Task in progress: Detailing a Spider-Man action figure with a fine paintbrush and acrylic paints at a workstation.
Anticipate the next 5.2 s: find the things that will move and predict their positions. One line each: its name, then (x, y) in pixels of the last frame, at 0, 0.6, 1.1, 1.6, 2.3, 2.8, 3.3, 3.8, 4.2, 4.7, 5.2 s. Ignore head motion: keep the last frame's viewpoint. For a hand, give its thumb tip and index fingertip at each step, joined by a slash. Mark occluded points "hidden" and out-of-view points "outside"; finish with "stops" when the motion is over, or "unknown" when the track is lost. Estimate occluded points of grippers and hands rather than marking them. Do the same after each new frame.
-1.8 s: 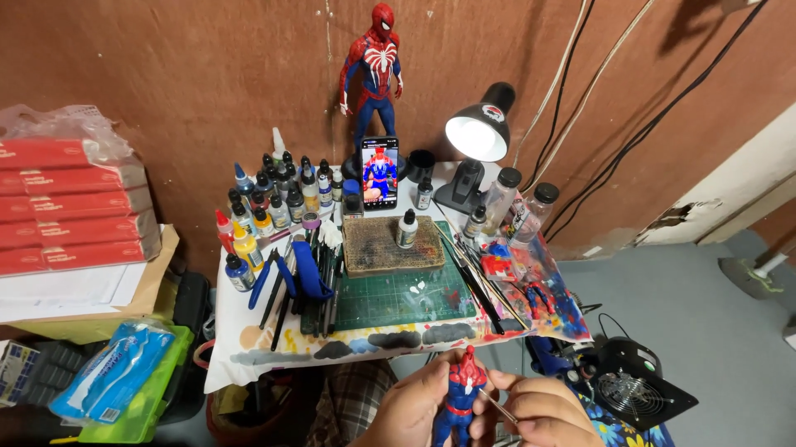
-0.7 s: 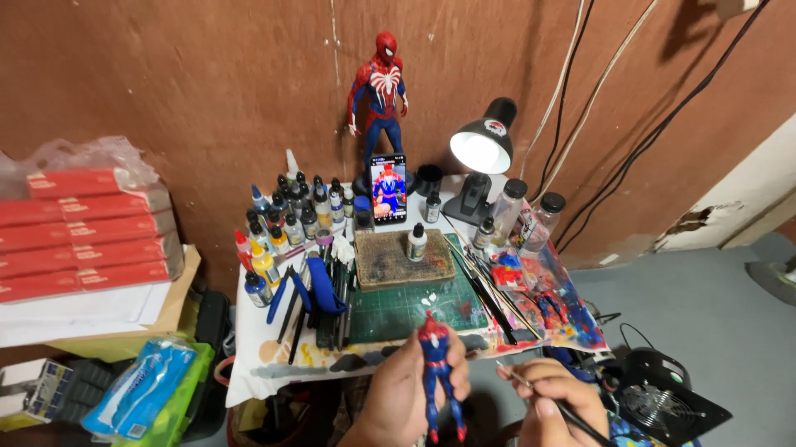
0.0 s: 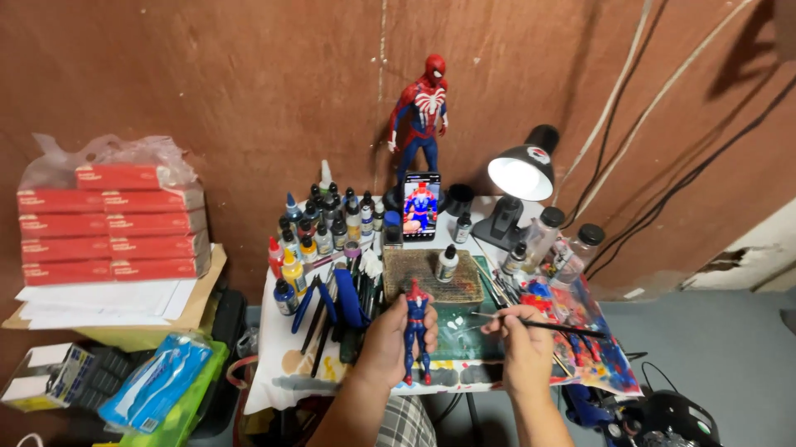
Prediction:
small Spider-Man action figure: (417, 327) (442, 372) (474, 400) (483, 408) stops
fine black paintbrush: (540, 325) (521, 413) (535, 443) outside stops
left hand: (406, 292)/(429, 305) (430, 341)/(465, 351) (452, 363)/(488, 359) (462, 368)/(496, 361) (461, 372)/(491, 359) (464, 372)/(494, 363) (462, 370)/(501, 367) (464, 372)/(492, 358) (462, 369)/(499, 366) (461, 370)/(491, 359) (460, 369)/(489, 362)
right hand: (509, 318)/(504, 314) (503, 404)/(503, 398) (529, 433)/(531, 434) (540, 438)/(534, 440) (537, 437)/(531, 438) (536, 437)/(530, 434) stops

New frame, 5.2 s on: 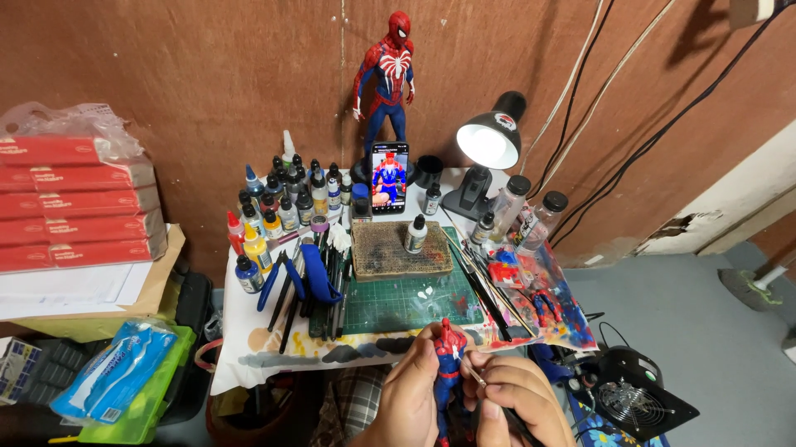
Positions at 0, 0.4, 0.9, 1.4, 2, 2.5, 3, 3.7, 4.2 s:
small Spider-Man action figure: (446, 374) (446, 373) (447, 373) (446, 373) (446, 381) (443, 373) (479, 398) (481, 401) (485, 404)
fine black paintbrush: (502, 402) (503, 403) (504, 403) (505, 403) (505, 415) (554, 405) (525, 419) (524, 428) (526, 431)
left hand: (427, 338)/(455, 330) (425, 336)/(458, 337) (426, 337)/(456, 332) (427, 338)/(458, 332) (424, 347)/(465, 347) (428, 343)/(457, 345) (458, 374)/(487, 370) (460, 380)/(486, 370) (466, 383)/(490, 378)
right hand: (492, 394)/(488, 392) (488, 394)/(486, 392) (490, 392)/(485, 389) (492, 391)/(485, 391) (504, 422)/(499, 412) (518, 383)/(511, 379) (529, 429)/(532, 420) (527, 445)/(533, 437) outside/(534, 437)

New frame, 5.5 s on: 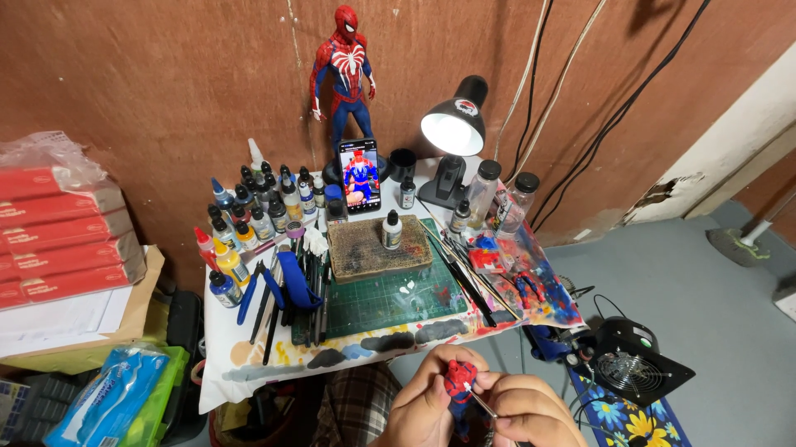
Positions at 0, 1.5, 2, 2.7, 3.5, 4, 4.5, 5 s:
right hand: (497, 431)/(501, 424) (496, 429)/(500, 425) (498, 426)/(503, 425) (499, 427)/(504, 426) (497, 441)/(505, 435) outside/(502, 433) (499, 446)/(502, 431) (499, 441)/(500, 430)

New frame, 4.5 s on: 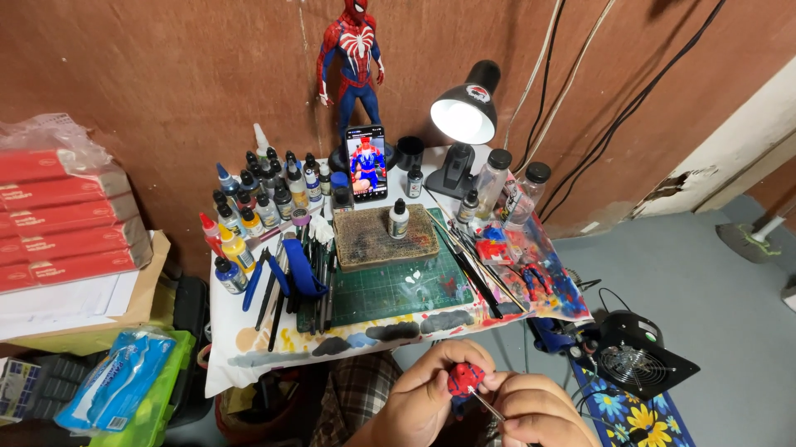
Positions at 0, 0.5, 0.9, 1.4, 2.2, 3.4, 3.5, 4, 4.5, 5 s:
small Spider-Man action figure: (461, 387) (460, 387) (460, 387) (461, 388) (448, 373) (376, 353) (376, 354) (393, 371) (461, 404) (468, 415)
fine black paintbrush: (500, 417) (499, 417) (499, 417) (499, 417) (540, 413) (466, 290) (466, 291) (488, 337) (504, 420) (505, 431)
left hand: (445, 372)/(480, 367) (443, 373)/(481, 367) (442, 374)/(480, 368) (445, 374)/(481, 368) (427, 352)/(465, 350) (366, 319)/(399, 335) (364, 320)/(396, 338) (391, 330)/(410, 377) (440, 372)/(473, 368) (448, 389)/(480, 385)
right hand: (506, 437)/(510, 423) (506, 432)/(508, 422) (504, 435)/(508, 423) (503, 434)/(508, 422) (522, 406)/(528, 401) (431, 288)/(425, 285) (432, 287)/(425, 285) (462, 347)/(457, 335) (483, 408)/(507, 433) (490, 412)/(508, 443)

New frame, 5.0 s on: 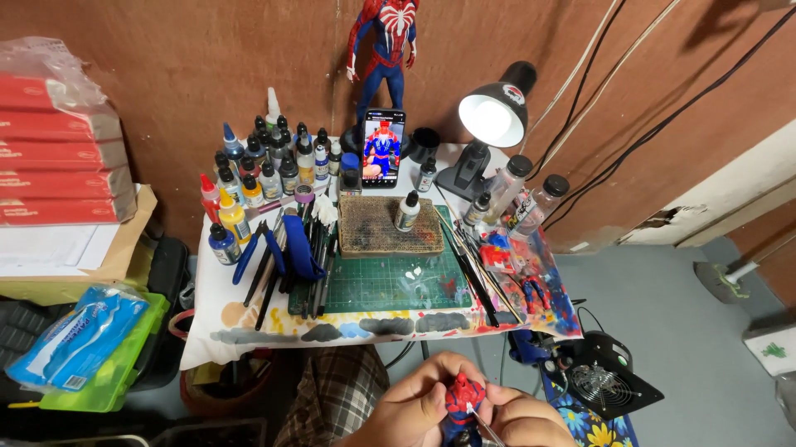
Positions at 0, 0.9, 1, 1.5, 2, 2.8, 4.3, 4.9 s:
small Spider-Man action figure: (461, 415) (450, 403) stops
fine black paintbrush: (493, 435) (476, 428) stops
right hand: (479, 414)/(494, 446) (466, 397)/(478, 436) (466, 398)/(481, 440) (466, 413)/(481, 434) (465, 408)/(483, 434) (470, 419)/(485, 439) (483, 423)/(484, 438) (471, 417)/(476, 425)

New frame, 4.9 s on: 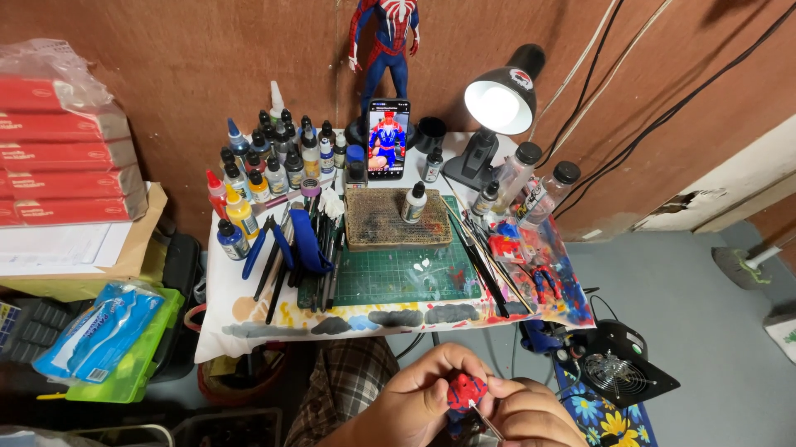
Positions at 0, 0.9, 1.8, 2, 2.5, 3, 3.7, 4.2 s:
fine black paintbrush: (493, 428) (493, 430) (507, 419) stops
right hand: (483, 418)/(489, 426) (486, 423)/(492, 423) (513, 436)/(517, 431) (506, 436)/(514, 428) stops

